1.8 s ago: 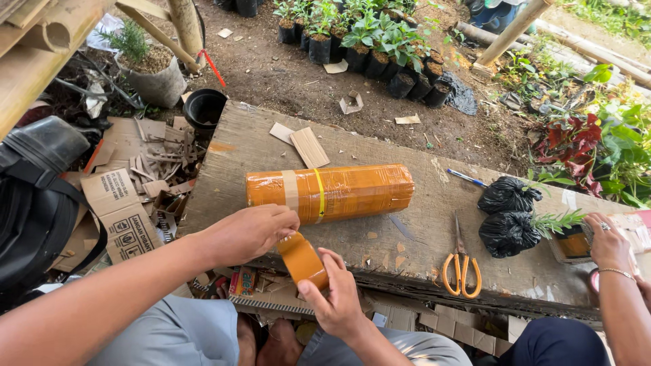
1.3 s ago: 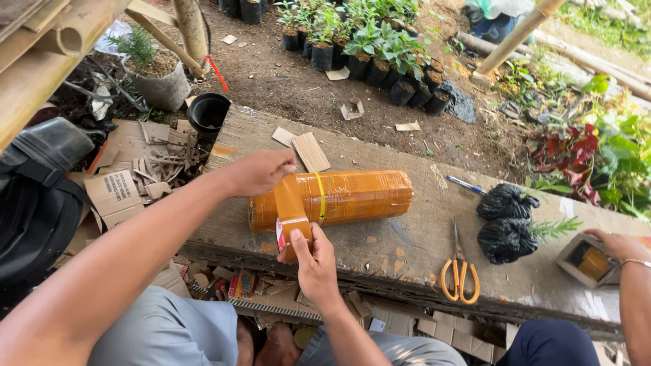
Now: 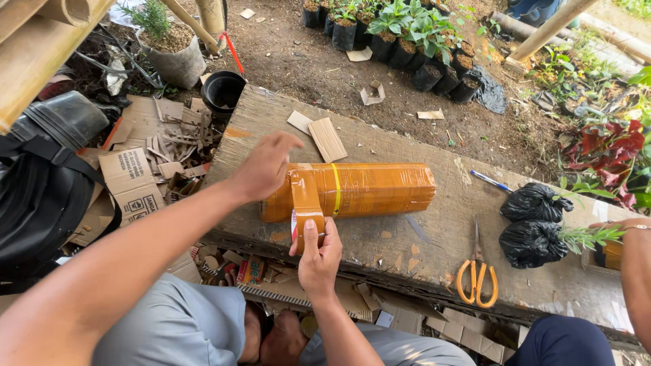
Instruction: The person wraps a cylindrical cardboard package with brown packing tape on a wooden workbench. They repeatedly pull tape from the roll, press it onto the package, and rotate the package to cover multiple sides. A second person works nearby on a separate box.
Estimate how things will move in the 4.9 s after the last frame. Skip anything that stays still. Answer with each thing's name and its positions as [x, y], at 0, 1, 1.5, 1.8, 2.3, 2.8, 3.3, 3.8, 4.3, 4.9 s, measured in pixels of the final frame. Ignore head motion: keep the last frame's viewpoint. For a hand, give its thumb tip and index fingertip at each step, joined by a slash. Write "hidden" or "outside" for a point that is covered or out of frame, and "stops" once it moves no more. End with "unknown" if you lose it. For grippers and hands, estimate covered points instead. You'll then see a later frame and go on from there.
tape-wrapped cylindrical cardboard package: [348, 190] [339, 201] [334, 199] [334, 192] [334, 205] [338, 206] [339, 207] [340, 195] [337, 195] [328, 197]
roll of brown packing tape: [308, 230] [304, 232] [295, 225] [293, 232] [296, 228] [295, 227] [299, 239] [294, 199] [294, 233] [292, 222]
left hand: [289, 164]/[303, 147] [270, 229]/[295, 181] [262, 237]/[266, 168] [265, 232]/[263, 165] [267, 227]/[263, 194] [258, 231]/[280, 166] [265, 250]/[281, 177] [269, 251]/[268, 165] [265, 237]/[264, 172] [272, 221]/[266, 160]
right hand: [310, 220]/[301, 224] [314, 230]/[304, 228] [303, 223]/[293, 219] [308, 225]/[295, 236] [308, 229]/[299, 231] [306, 222]/[296, 227] [309, 235]/[300, 243] [299, 202]/[291, 200] [311, 221]/[295, 232] [307, 210]/[296, 220]

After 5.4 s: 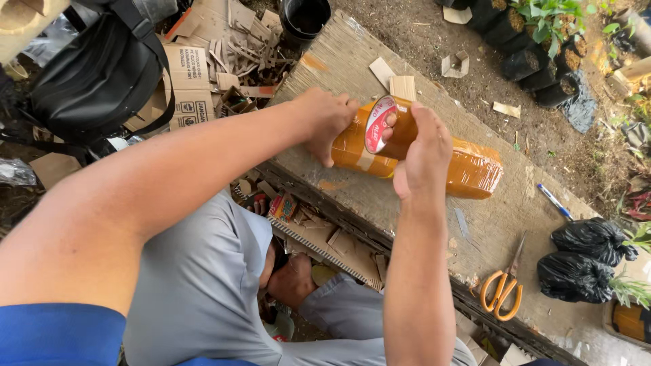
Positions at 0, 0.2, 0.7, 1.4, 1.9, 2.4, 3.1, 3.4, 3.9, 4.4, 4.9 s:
tape-wrapped cylindrical cardboard package: [412, 155] [414, 150] [406, 175] [417, 164] [411, 173] [416, 167] [409, 172] stops
roll of brown packing tape: [393, 128] [379, 155] [370, 183] [360, 192] [347, 207] [350, 197] [348, 200] [353, 202] [356, 206] [353, 206] [351, 208]
small gray cutter blade: [462, 224] [462, 224] [462, 224] [462, 224] [462, 224] [462, 224] [462, 224] [462, 224] [462, 224] [476, 230] [472, 233]
left hand: [324, 168]/[346, 110] [329, 160]/[346, 104] [337, 163]/[338, 144] [330, 165]/[357, 99] [409, 140]/[388, 131] [407, 146]/[388, 140] [349, 222]/[370, 188] [361, 204]/[368, 181] [363, 210]/[373, 188] [367, 197]/[368, 168] [365, 195]/[370, 163]
right hand: [418, 112]/[409, 117] [403, 134]/[391, 142] [379, 183]/[369, 179] [373, 176]/[357, 180] [360, 191]/[347, 200] [362, 188]/[348, 195] [371, 196]/[351, 191] [390, 198]/[371, 200] [472, 232]/[478, 232] [473, 240]/[483, 234] [468, 240]/[482, 234]

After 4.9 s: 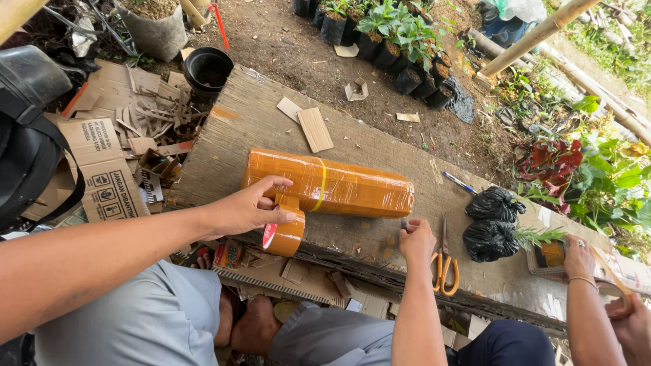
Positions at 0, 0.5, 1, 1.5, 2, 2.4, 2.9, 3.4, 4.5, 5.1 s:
roll of brown packing tape: [283, 232] [280, 236] [286, 238] [279, 240] [283, 241] [281, 236] [225, 292] [234, 275] [327, 247] [325, 231]
small gray cutter blade: [404, 225] [393, 225] [313, 175] [289, 205] [303, 191] [314, 181] [310, 176] [312, 176] [398, 249] [398, 249]
left hand: [291, 216]/[292, 186] [288, 214]/[294, 213] [291, 220]/[268, 214] [284, 224]/[279, 214] [286, 224]/[290, 218] [286, 223]/[294, 216] [236, 302]/[255, 285] [241, 288]/[276, 256] [344, 178]/[345, 150] [330, 166]/[325, 143]
right hand: [402, 232]/[412, 224] [408, 199]/[394, 204] [316, 162]/[305, 169] [302, 209]/[308, 206] [304, 204]/[309, 203] [308, 189]/[327, 190] [285, 207]/[302, 158] [290, 218]/[307, 164] [327, 228]/[319, 236] [331, 217]/[315, 212]

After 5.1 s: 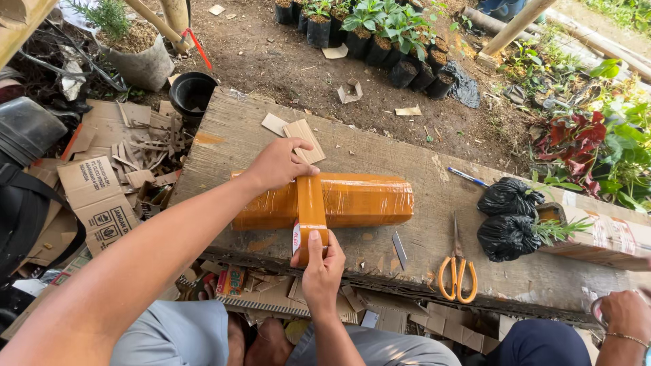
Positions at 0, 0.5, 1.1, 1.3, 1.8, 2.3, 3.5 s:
tape-wrapped cylindrical cardboard package: [322, 201] [322, 201] [315, 201] [319, 198] [309, 225] [314, 211] [311, 228]
roll of brown packing tape: [310, 245] [307, 240] [308, 239] [305, 250] [301, 254] [300, 231] [298, 265]
left hand: [314, 174]/[308, 151] [297, 162]/[299, 129] [275, 236]/[317, 172] [277, 230]/[313, 167] [272, 245]/[300, 179] [261, 237]/[287, 176] [268, 242]/[286, 194]
right hand: [314, 230]/[299, 226] [315, 227]/[300, 225] [320, 223]/[302, 222] [315, 229]/[299, 234] [306, 250]/[299, 250] [309, 230]/[297, 230] [311, 260]/[298, 262]

